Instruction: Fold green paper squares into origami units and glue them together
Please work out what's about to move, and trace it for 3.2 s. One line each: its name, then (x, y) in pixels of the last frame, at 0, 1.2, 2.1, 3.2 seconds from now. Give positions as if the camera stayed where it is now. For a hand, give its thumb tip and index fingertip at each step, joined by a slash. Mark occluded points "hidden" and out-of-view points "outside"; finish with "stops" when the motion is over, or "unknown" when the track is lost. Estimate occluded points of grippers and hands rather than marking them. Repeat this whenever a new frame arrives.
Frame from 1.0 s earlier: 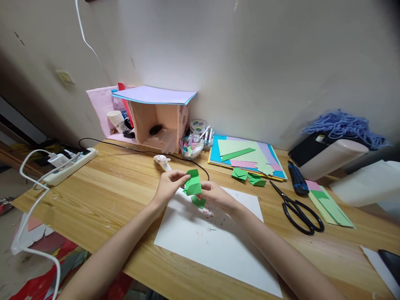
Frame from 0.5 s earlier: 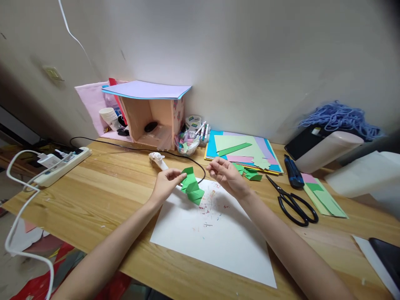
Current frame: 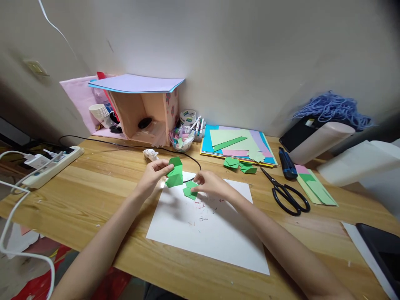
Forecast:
green folded origami unit: (175, 172) (134, 171) (149, 172) (149, 174)
green folded origami unit: (191, 189) (214, 155) stops
white hot glue gun: (151, 155) (151, 159) (167, 164) (166, 165)
left hand: (173, 166)/(173, 167) (134, 166)/(137, 169) (148, 169)/(148, 170) (149, 169)/(149, 170)
right hand: (192, 190)/(195, 183) (154, 170)/(157, 158) (167, 172)/(167, 172) (168, 173)/(166, 172)

